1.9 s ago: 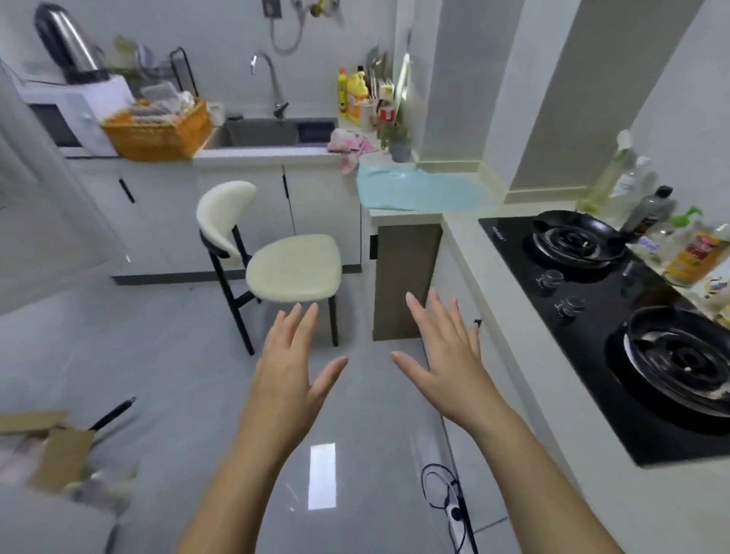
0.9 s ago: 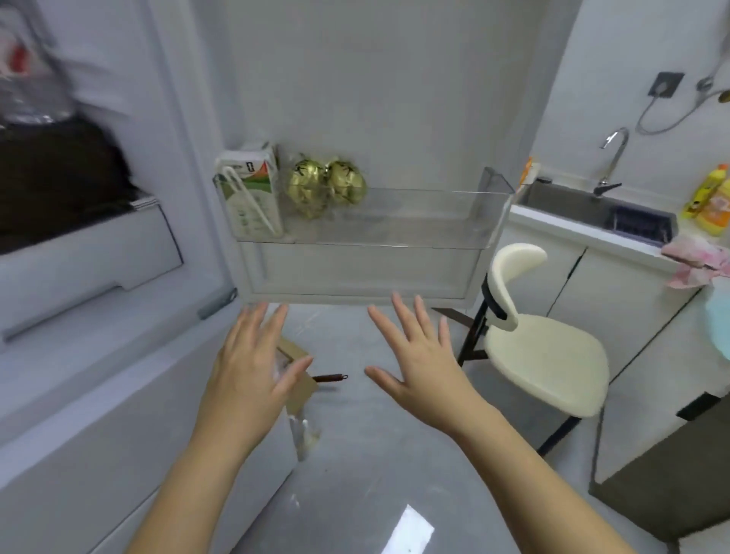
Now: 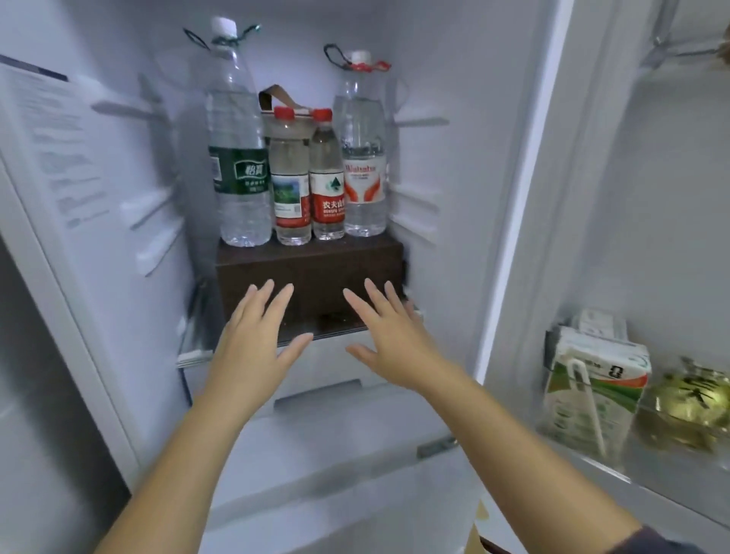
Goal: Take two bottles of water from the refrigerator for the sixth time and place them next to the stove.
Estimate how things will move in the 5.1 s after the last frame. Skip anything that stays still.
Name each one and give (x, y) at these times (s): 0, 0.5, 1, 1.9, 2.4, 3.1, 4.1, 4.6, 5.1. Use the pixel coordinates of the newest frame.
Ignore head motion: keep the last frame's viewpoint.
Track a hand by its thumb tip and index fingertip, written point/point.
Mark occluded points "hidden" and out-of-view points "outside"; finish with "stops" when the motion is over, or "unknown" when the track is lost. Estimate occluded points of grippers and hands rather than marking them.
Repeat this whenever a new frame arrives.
small red-capped water bottle with landscape picture label: (290, 180) (290, 180) (292, 188) (271, 194) (272, 196) (275, 199) (277, 195) (287, 193) (381, 237)
small red-capped water bottle with red and white label: (326, 178) (326, 178) (326, 178) (326, 178) (326, 178) (327, 182) (344, 191) (368, 190) (516, 240)
left hand: (308, 332)/(287, 283) (314, 215)/(295, 177) (307, 125)/(290, 106) (271, 110)/(267, 98) (271, 115)/(264, 98) (272, 117)/(264, 99) (291, 176)/(257, 158) (305, 202)/(281, 189) (413, 259)/(384, 235)
right hand: (349, 341)/(347, 285) (377, 288)/(361, 236) (382, 287)/(359, 240) (386, 284)/(358, 243) (334, 166)/(340, 145) (307, 119)/(316, 128) (315, 199)/(341, 177) (336, 216)/(359, 193) (460, 294)/(477, 262)

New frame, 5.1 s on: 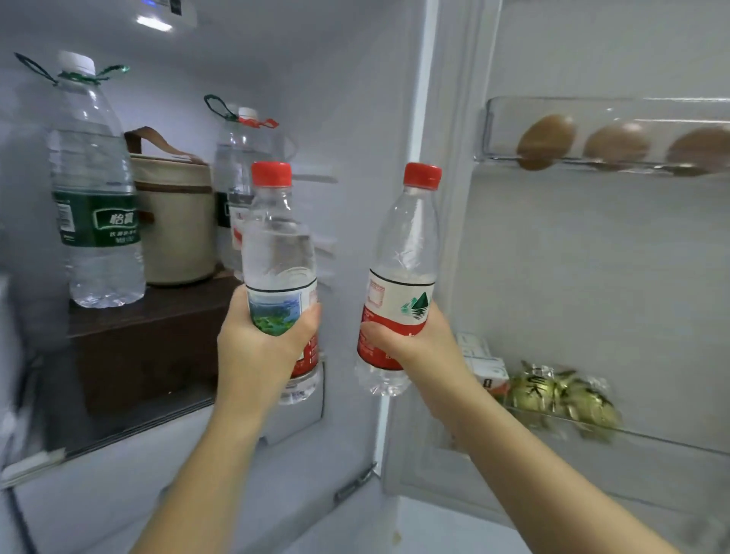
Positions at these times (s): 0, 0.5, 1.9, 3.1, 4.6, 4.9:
small red-capped water bottle with landscape picture label: (281, 286) (588, 426) hidden hidden hidden hidden
small red-capped water bottle with red and white label: (400, 282) outside hidden hidden hidden hidden
left hand: (317, 307)/(286, 286) (660, 482)/(592, 414) unknown
right hand: (362, 335)/(372, 303) outside/(717, 460) unknown

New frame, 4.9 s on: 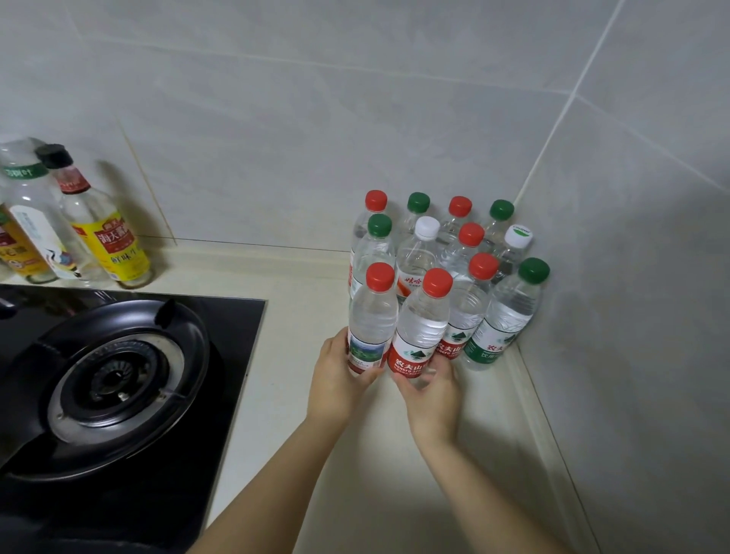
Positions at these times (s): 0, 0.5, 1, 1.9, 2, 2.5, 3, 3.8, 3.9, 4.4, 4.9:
small red-capped water bottle with landscape picture label: (371, 323) (373, 318) (371, 306) (372, 303) (373, 302) (372, 302) (372, 304) (370, 310) stops
small red-capped water bottle with red and white label: (420, 327) (422, 320) (417, 311) (417, 305) stops
left hand: (383, 364)/(362, 335) (380, 362)/(360, 335) (378, 349)/(358, 324) (388, 324)/(362, 283) (388, 324)/(362, 282) (386, 340)/(359, 300) (385, 336)/(367, 289) (365, 263)/(388, 273) (359, 265)/(385, 270) (413, 269)/(380, 281) (319, 271)/(303, 260)
right hand: (393, 372)/(419, 361) (399, 371)/(424, 368) (398, 364)/(414, 366) (457, 283)/(465, 242) (463, 283)/(462, 251) (421, 281)/(418, 236) (406, 225)/(406, 211) (408, 229)/(424, 226) (405, 215)/(414, 208) (376, 206)/(367, 190) (382, 198)/(374, 163)

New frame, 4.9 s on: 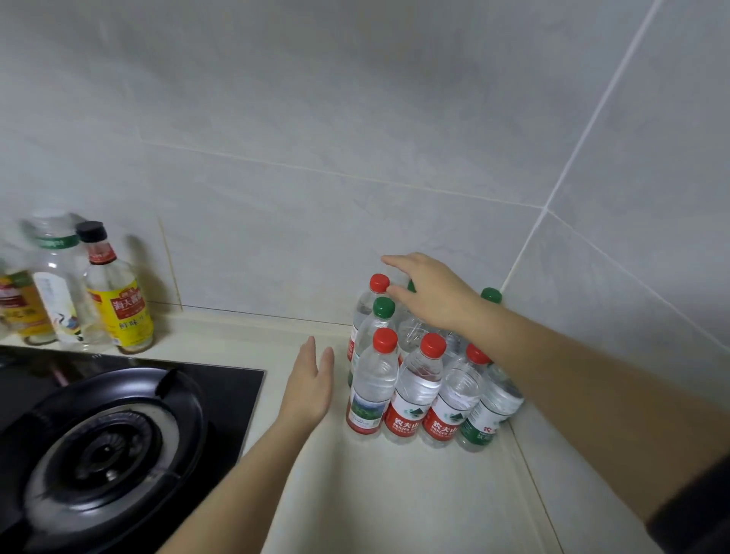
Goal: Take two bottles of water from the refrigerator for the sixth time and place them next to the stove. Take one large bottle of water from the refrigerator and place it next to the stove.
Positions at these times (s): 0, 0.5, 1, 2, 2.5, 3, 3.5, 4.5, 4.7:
left hand: (327, 347)/(311, 334) (178, 480)/(167, 366) unknown
right hand: (389, 285)/(381, 255) (320, 401)/(329, 330) outside unknown

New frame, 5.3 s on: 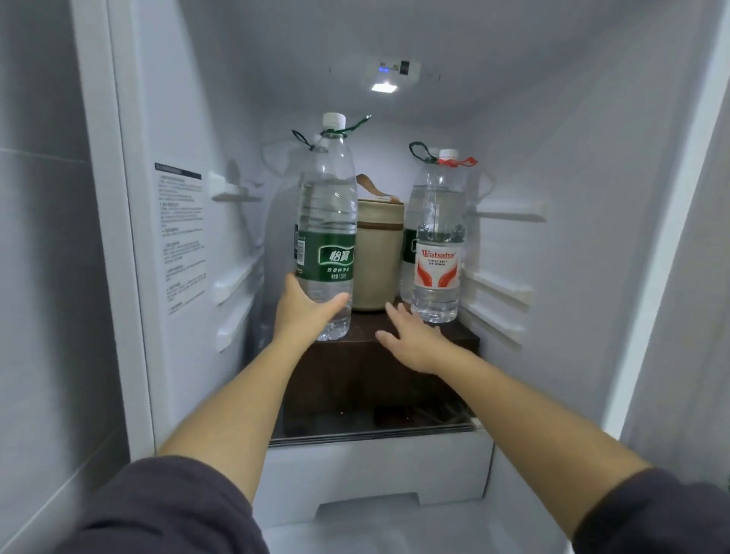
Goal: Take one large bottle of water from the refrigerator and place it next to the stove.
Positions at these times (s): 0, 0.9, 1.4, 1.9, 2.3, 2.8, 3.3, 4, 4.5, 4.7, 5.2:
large water bottle with green label and green handle: (326, 234) (340, 234) (394, 249) (431, 259) (433, 285) (456, 352) outside hidden hidden hidden hidden
left hand: (348, 294)/(307, 273) (354, 304)/(318, 270) (365, 329)/(325, 277) (384, 330)/(333, 264) (327, 306)/(343, 298) (341, 348)/(363, 347) (422, 499)/(456, 492) outside unknown
right hand: (377, 329)/(387, 299) (332, 148)/(342, 155) (434, 176)/(440, 176) (516, 180)/(513, 177) (528, 194)/(518, 188) (562, 278)/(551, 279) outside unknown

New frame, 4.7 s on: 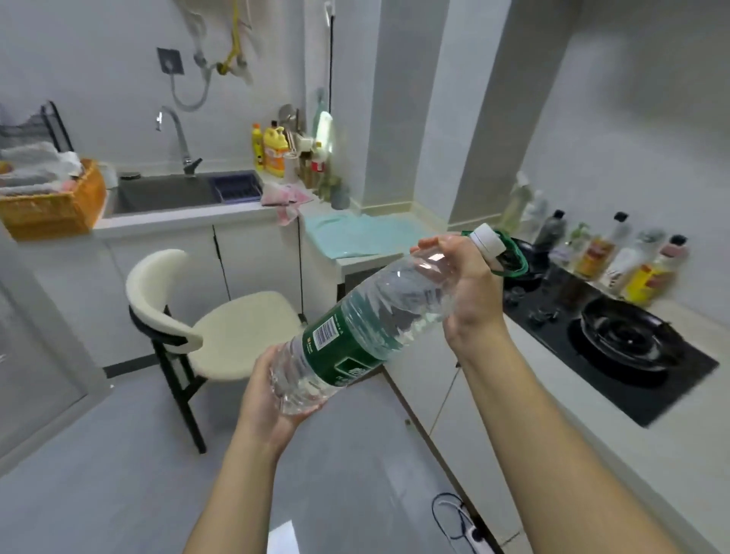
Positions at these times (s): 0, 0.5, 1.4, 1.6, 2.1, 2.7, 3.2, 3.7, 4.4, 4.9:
large water bottle with green label and green handle: (374, 323) (611, 328) outside outside outside outside outside outside outside outside
left hand: (284, 346)/(311, 338) (531, 344)/(539, 349) (722, 385)/(729, 385) outside outside outside outside outside (683, 367)/(672, 315) (540, 382)/(512, 327)
right hand: (433, 246)/(423, 244) (702, 264)/(691, 265) outside outside outside outside outside outside outside (586, 344)/(585, 302)

